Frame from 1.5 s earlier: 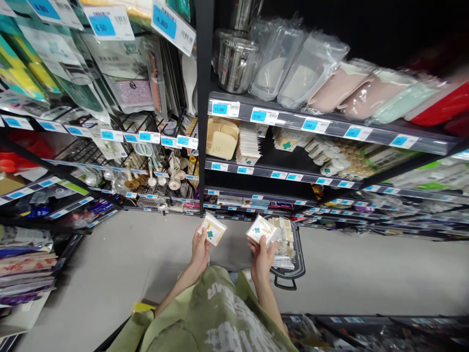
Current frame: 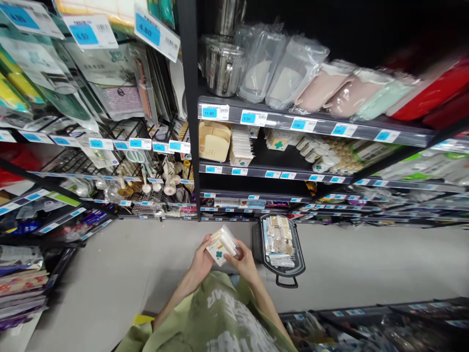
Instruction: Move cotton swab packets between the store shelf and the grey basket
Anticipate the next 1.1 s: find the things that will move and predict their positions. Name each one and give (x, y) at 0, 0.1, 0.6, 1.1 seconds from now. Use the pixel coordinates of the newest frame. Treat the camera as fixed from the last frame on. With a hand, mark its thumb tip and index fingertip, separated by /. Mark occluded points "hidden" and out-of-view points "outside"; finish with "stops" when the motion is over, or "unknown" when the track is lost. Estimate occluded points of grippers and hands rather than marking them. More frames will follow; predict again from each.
white cotton swab packet with green clover: (219, 248) (219, 247) (210, 236) (210, 238)
white cotton swab packet with green clover: (229, 240) (228, 240) (235, 240) (246, 237)
left hand: (212, 238)/(212, 237) (212, 239)/(210, 237) (206, 235)/(202, 227) (202, 235)/(202, 227)
right hand: (225, 255)/(229, 241) (226, 253)/(231, 240) (245, 240)/(242, 236) (253, 237)/(250, 234)

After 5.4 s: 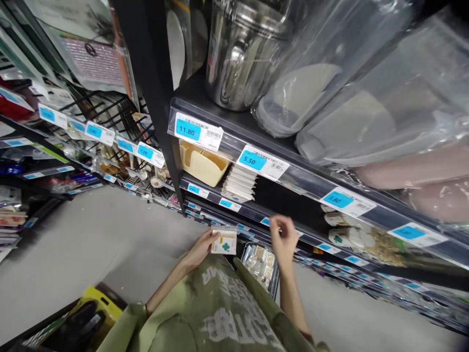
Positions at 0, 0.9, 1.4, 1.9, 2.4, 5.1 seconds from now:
white cotton swab packet with green clover: (224, 242) (235, 252) (280, 201) hidden hidden hidden
left hand: (221, 233)/(223, 231) (230, 229)/(230, 237) (234, 237)/(236, 242) (230, 247)/(231, 252) (232, 250)/(234, 252) (250, 285)/(246, 285)
right hand: (269, 216)/(269, 216) (239, 257)/(235, 250) (284, 206)/(289, 200) unknown

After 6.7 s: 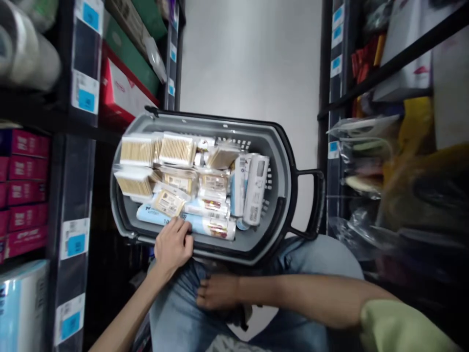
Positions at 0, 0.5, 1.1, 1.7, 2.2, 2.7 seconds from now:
grey shopping basket with black handle: (204, 188) (204, 214) (205, 223) (193, 239) stops
left hand: (187, 232)/(190, 234) (182, 237)/(187, 238) (193, 241)/(196, 242) (187, 176)/(189, 176) (200, 183)/(202, 183) (179, 178)/(185, 170)
right hand: (206, 298)/(205, 298) (217, 267)/(217, 264) (195, 265)/(195, 268) (196, 206)/(200, 186) (192, 196)/(199, 184) (215, 188)/(221, 175)

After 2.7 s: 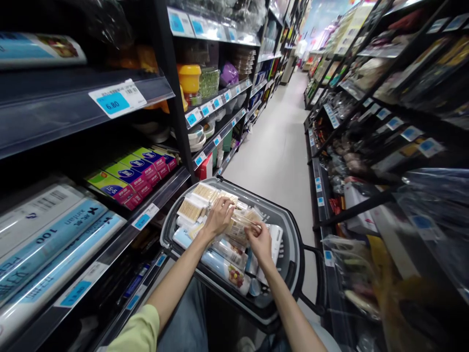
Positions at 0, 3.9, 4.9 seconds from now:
tan cotton swab pack with green clover: hidden (237, 225) (257, 222)
left hand: (232, 208)/(235, 206) (232, 205)/(233, 205) (234, 226)/(230, 230)
right hand: (246, 227)/(250, 223) (235, 230)/(234, 224) (257, 222)/(262, 216)

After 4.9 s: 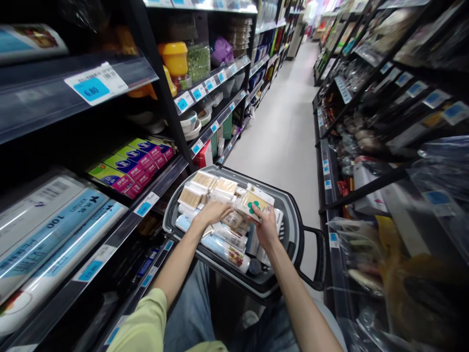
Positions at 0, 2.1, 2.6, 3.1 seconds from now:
tan cotton swab pack with green clover: (254, 205) (257, 203) (258, 203) (265, 202)
tan cotton swab pack with green clover: hidden (240, 204) (239, 208) (230, 200)
left hand: (233, 210)/(228, 215) (235, 201)/(234, 193) (238, 205)/(235, 197) (231, 195)/(232, 190)
right hand: (252, 204)/(259, 199) (261, 200)/(256, 202) (252, 201)/(253, 199) (269, 198)/(270, 197)

